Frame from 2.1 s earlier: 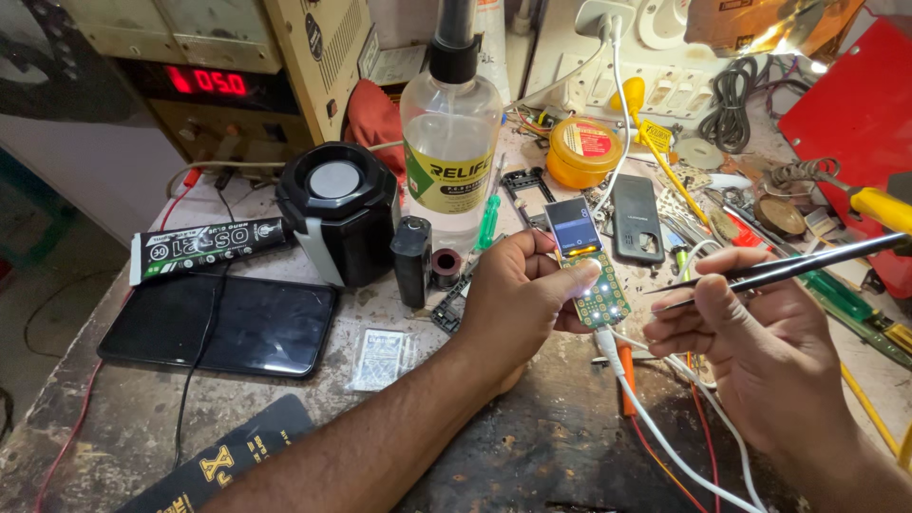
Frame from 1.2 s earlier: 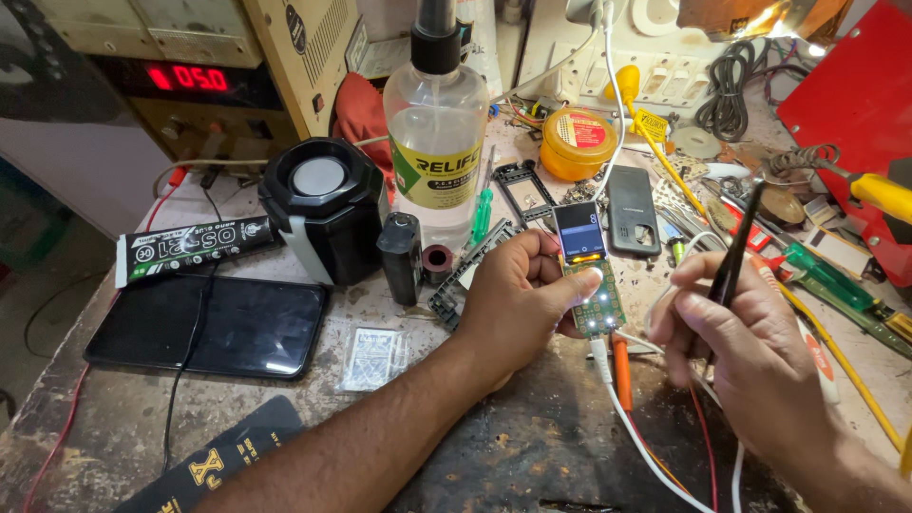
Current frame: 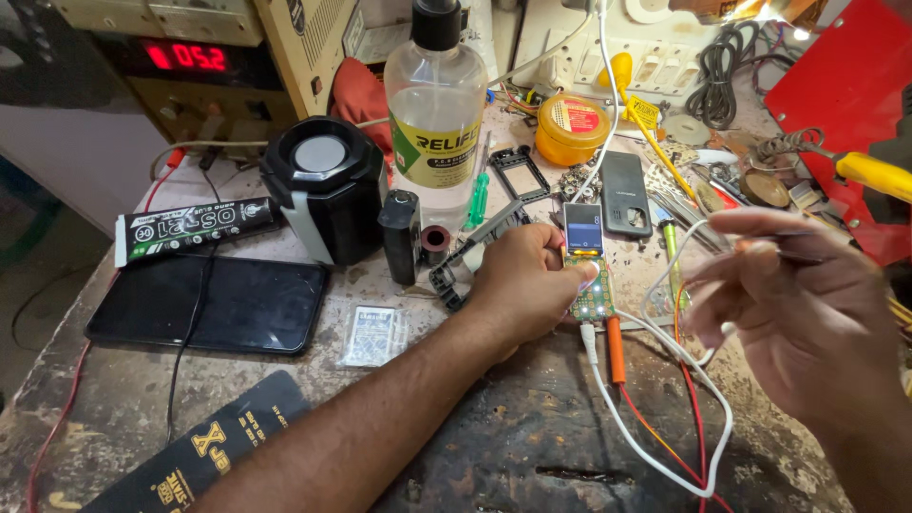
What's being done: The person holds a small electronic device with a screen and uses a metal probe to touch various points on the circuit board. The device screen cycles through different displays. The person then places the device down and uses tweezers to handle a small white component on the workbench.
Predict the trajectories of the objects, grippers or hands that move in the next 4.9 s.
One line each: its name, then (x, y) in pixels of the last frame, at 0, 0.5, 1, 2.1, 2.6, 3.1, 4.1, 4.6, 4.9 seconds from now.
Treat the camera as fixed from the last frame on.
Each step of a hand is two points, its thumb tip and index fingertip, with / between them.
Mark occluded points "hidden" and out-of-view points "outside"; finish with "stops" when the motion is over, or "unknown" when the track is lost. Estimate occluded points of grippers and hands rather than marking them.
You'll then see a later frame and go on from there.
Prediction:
black metal tweezers: (755, 248) (712, 238) (696, 251) (680, 254) stops
right hand: (769, 252)/(728, 231) (645, 277)/(655, 257) (633, 288)/(638, 271) (621, 286)/(625, 276) (615, 294)/(622, 282) (617, 289)/(622, 278) stops

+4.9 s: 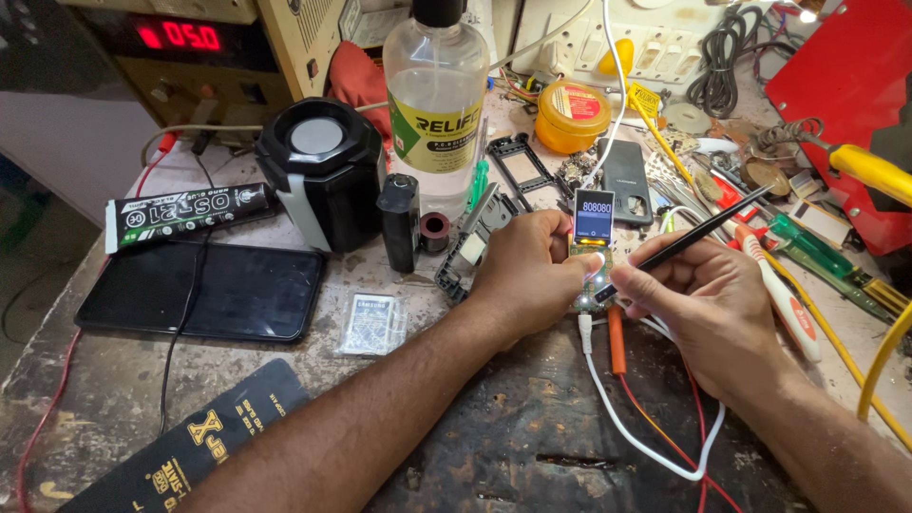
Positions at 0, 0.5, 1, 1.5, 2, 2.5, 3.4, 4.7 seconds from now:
small phone circuit board with screen: (591, 249) (592, 249) (592, 251) (590, 247) (590, 236) stops
black metal tweezers: (683, 242) (680, 245) (687, 242) (742, 223) (745, 268) (784, 203) (720, 234) (720, 233)
left hand: (596, 261)/(582, 246) (596, 262)/(581, 246) (595, 261)/(581, 248) (596, 258)/(582, 247) (596, 250)/(579, 246) (592, 245)/(581, 240) stops
right hand: (626, 275)/(629, 262) (627, 280)/(630, 267) (625, 274)/(625, 265) (695, 234)/(681, 242) (787, 200)/(723, 198) (734, 223)/(694, 223) (668, 240)/(667, 239) (661, 243)/(664, 235)

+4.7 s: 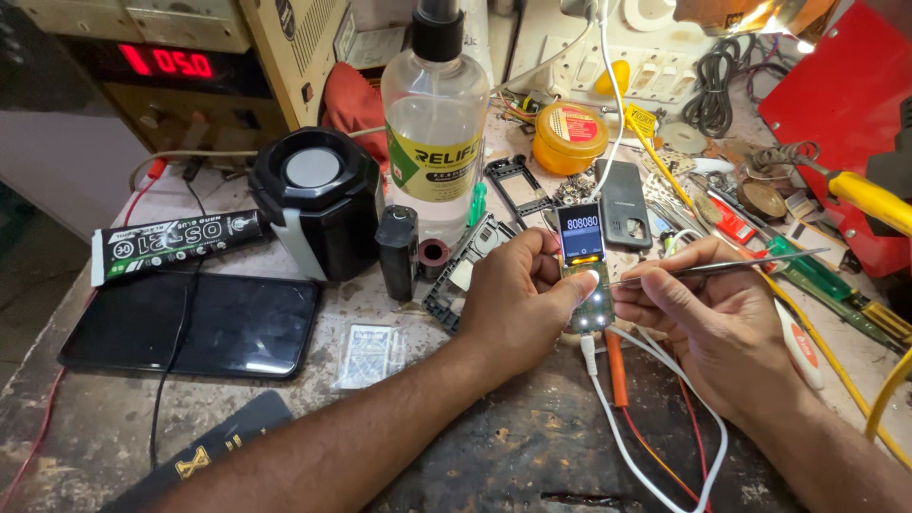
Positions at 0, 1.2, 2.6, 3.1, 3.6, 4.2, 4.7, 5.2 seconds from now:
black metal tweezers: (720, 268) (726, 268) (759, 268) (764, 260) (732, 270) stops
right hand: (660, 277)/(663, 268) (666, 277)/(671, 269) (693, 273)/(696, 277) (701, 270)/(693, 262) (671, 285)/(659, 273) (660, 286)/(656, 282) stops

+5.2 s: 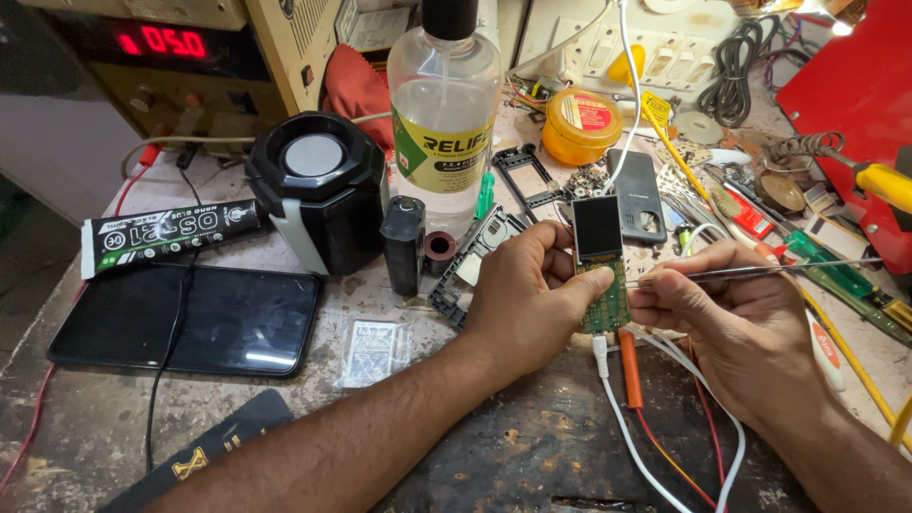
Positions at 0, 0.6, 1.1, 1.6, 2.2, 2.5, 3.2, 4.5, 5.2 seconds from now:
black metal tweezers: (751, 271) (752, 272) (752, 273) (746, 293) (735, 293) stops
right hand: (673, 280)/(674, 273) (676, 282)/(678, 273) (681, 281)/(682, 276) (656, 307)/(650, 307) (658, 306)/(651, 304) (654, 308)/(649, 306) (661, 307)/(654, 307) (654, 312)/(650, 308) (656, 313)/(653, 308)

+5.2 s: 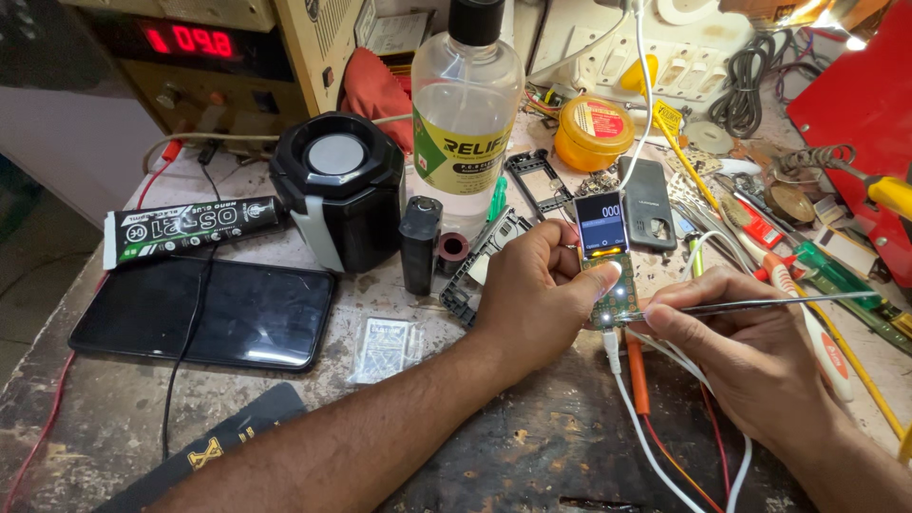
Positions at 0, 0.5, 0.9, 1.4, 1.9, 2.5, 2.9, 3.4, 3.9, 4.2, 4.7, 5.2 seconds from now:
black metal tweezers: (747, 304) (743, 303) (743, 303) (742, 302) (761, 279) (761, 281) (759, 290) (745, 302) stops
right hand: (665, 317)/(662, 313) (661, 315)/(660, 313) (660, 316)/(659, 312) (661, 315)/(657, 310) (697, 280)/(688, 279) (682, 287)/(684, 283) (682, 297)/(679, 299) (662, 313)/(658, 314) (661, 312)/(657, 311) (658, 316)/(654, 311) stops

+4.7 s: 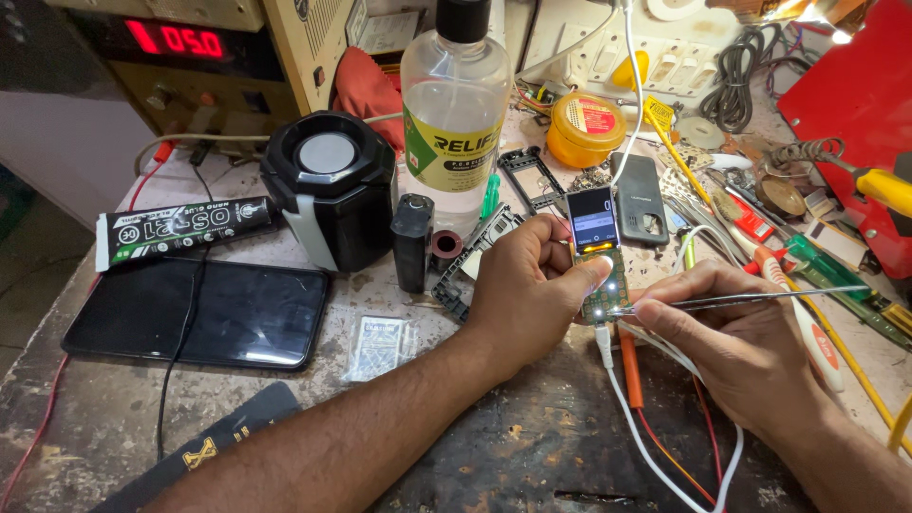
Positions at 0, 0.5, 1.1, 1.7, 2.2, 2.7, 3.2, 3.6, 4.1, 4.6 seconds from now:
black metal tweezers: (740, 299) (737, 299) (740, 297) (740, 297) (739, 296) (739, 295) (744, 288) stops
right hand: (652, 310)/(651, 307) (649, 311)/(647, 308) (655, 305)/(648, 301) (650, 307)/(649, 303) (652, 307)/(647, 301) (656, 303)/(649, 299) (663, 295)/(659, 292) (680, 280)/(677, 273) stops

